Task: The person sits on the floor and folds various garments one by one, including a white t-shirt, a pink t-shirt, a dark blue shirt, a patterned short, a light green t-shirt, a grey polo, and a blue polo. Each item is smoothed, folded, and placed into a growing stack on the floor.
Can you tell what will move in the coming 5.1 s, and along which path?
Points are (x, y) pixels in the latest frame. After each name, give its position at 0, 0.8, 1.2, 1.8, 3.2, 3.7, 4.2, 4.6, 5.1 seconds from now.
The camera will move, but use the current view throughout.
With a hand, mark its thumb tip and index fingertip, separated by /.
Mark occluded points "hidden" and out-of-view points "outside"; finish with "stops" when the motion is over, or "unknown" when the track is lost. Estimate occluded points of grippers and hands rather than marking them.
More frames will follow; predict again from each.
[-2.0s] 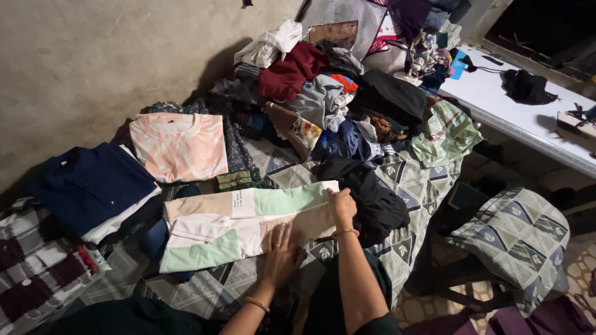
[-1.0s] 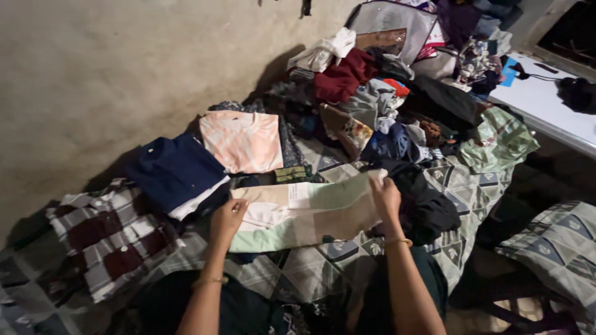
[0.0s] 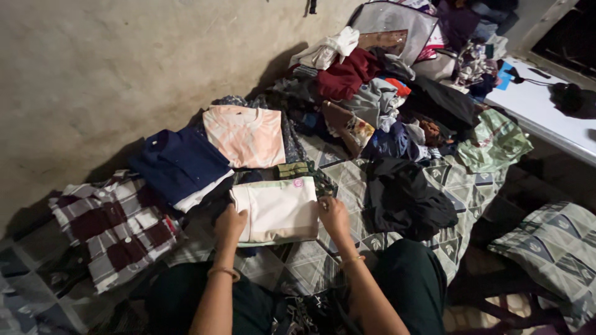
white pastel colour-block t-shirt: (276, 211) (273, 208) (274, 210) (274, 206) (284, 237) (284, 236) (273, 211) (141, 197) (125, 226)
left hand: (247, 208)/(235, 210) (240, 202)/(232, 203) (256, 204)/(238, 188) (272, 212)/(255, 196) (259, 199)/(256, 201) (263, 204)/(264, 211) (249, 196)/(241, 199) (91, 183)/(88, 179) (101, 235)/(81, 233)
right hand: (319, 204)/(322, 200) (317, 233)/(307, 211) (320, 228)/(314, 214) (305, 205)/(301, 210) (314, 226)/(318, 220) (314, 220)/(316, 220) (299, 214)/(299, 212) (184, 175)/(185, 173) (179, 228)/(185, 215)

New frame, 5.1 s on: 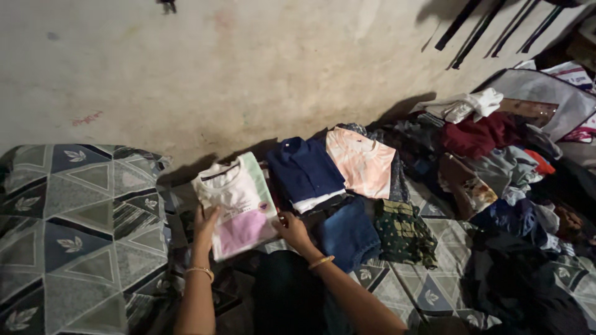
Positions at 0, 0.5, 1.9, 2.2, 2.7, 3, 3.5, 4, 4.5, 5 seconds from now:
grey printed polo shirt: (505, 173) (505, 173) (505, 173) (510, 175) (516, 182) (487, 225) (394, 253) (381, 268) (374, 253) (369, 259)
left hand: (219, 206)/(205, 198) (227, 193)/(202, 182) (391, 222)/(389, 211) (389, 218)/(387, 211) (385, 227)/(384, 224) (394, 256)/(394, 229) (332, 203)/(330, 201) (347, 216)/(350, 218) (306, 190)/(319, 183) (302, 186)/(303, 184)
right hand: (273, 225)/(281, 215) (281, 230)/(286, 224) (434, 218)/(442, 213) (498, 194)/(523, 202) (552, 169)/(549, 171) (563, 184)/(551, 184) (519, 234)/(504, 231) (414, 253)/(427, 241) (448, 257)/(444, 252) (461, 268)/(457, 256)

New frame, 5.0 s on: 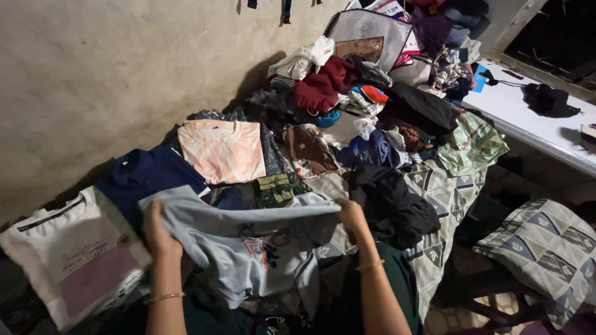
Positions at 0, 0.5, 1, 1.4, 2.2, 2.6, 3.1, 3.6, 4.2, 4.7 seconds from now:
grey printed polo shirt: (250, 244) (261, 232) (235, 223) (257, 231) (270, 240) (274, 251) (279, 252) (276, 250) (280, 250) (275, 248)
left hand: (152, 203)/(158, 197) (162, 192)/(168, 198) outside (52, 93)/(61, 99) (199, 171)/(201, 176) (204, 218)/(202, 239) (195, 201)/(189, 206) (176, 213)/(170, 192) (194, 209)/(181, 196) (195, 201)/(194, 189)
right hand: (339, 207)/(334, 198) (368, 191)/(370, 180) (410, 181)/(411, 164) (410, 174)/(415, 157) (354, 193)/(355, 191) (354, 217)/(359, 214) (353, 206)/(364, 205) (351, 206)/(359, 205) (353, 206)/(363, 207) (365, 204)/(366, 204)

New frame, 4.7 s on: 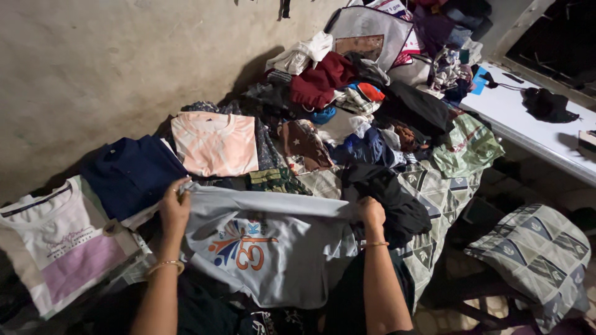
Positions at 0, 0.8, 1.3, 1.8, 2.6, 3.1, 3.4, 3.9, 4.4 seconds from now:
grey printed polo shirt: (265, 242) (268, 244) (270, 246) (273, 230) (277, 213) (278, 210) (276, 209) (284, 191) (280, 193)
left hand: (187, 192)/(186, 180) (185, 197)/(184, 187) (205, 196)/(208, 186) (214, 172)/(213, 172) (234, 183)/(225, 164) (227, 262)/(203, 256) (216, 277)/(204, 267) (189, 197)/(208, 197) (212, 223)/(199, 218)
right hand: (359, 202)/(361, 202) (356, 197)/(356, 194) (336, 214)/(338, 208) (356, 187)/(361, 187) (352, 182)/(354, 180) (340, 214)/(342, 208) (360, 216)/(366, 212) (366, 186)/(370, 184) (362, 199)/(367, 196)

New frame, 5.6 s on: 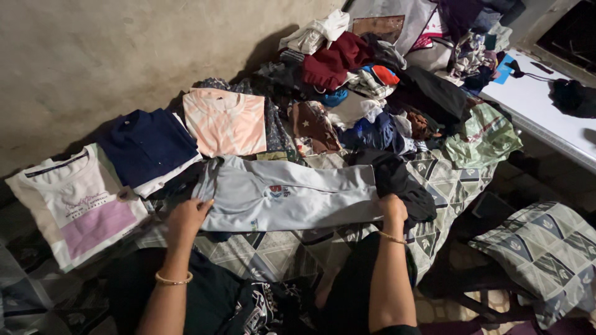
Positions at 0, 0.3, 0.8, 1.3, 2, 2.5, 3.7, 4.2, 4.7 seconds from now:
grey printed polo shirt: (289, 195) (288, 196) (288, 196) (294, 195) (250, 197) (251, 199) (218, 194) (259, 193) (269, 218)
left hand: (213, 200)/(200, 206) (226, 206)/(215, 199) (218, 197)/(208, 187) (223, 180)/(217, 171) (226, 184)/(219, 179) (215, 191)/(201, 186) (212, 194)/(231, 200) (227, 190)/(251, 190) (250, 202)/(252, 202)
right hand: (374, 201)/(386, 203) (370, 193)/(383, 197) (363, 184)/(374, 188) (374, 177)/(381, 182) (251, 172)/(254, 168) (291, 193)/(299, 188) (210, 210)/(216, 203) (258, 247)/(252, 239) (293, 232)/(300, 226)

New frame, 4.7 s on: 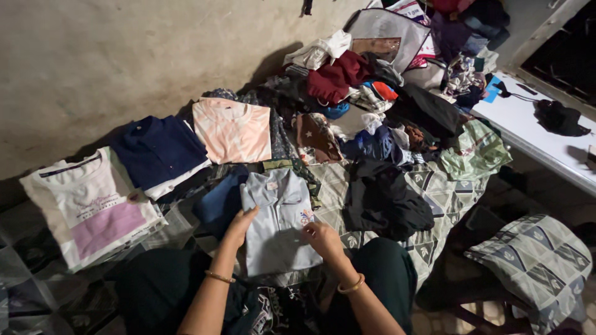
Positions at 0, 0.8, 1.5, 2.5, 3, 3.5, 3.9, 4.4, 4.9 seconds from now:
grey printed polo shirt: (277, 221) (280, 213) (267, 171) (233, 122) stops
left hand: (258, 206)/(258, 206) (272, 243)/(257, 211) (233, 146)/(238, 139) (220, 156)/(217, 146) (250, 182)/(248, 175) (264, 189)/(264, 185) stops
right hand: (302, 235)/(308, 229) (303, 234)/(306, 234) (313, 169)/(310, 149) (307, 182)/(303, 184) (304, 189)/(303, 191) (331, 160)/(343, 154) (346, 119)/(350, 118) (342, 116)/(344, 120) (355, 108)/(360, 110)

